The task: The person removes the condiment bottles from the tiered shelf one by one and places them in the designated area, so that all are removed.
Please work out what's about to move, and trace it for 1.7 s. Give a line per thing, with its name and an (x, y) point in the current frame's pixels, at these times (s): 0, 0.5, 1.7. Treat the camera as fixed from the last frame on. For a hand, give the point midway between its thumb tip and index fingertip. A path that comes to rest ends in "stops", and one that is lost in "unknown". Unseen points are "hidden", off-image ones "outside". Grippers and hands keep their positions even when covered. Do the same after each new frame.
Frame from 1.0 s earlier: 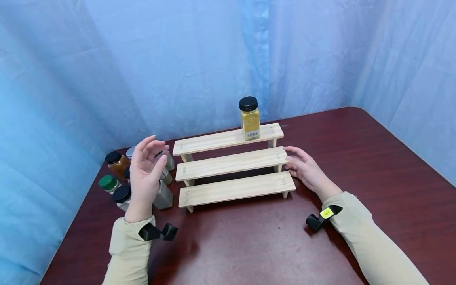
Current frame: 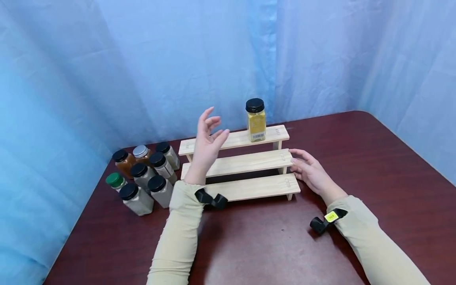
left hand: (224, 119) (250, 121) (256, 121)

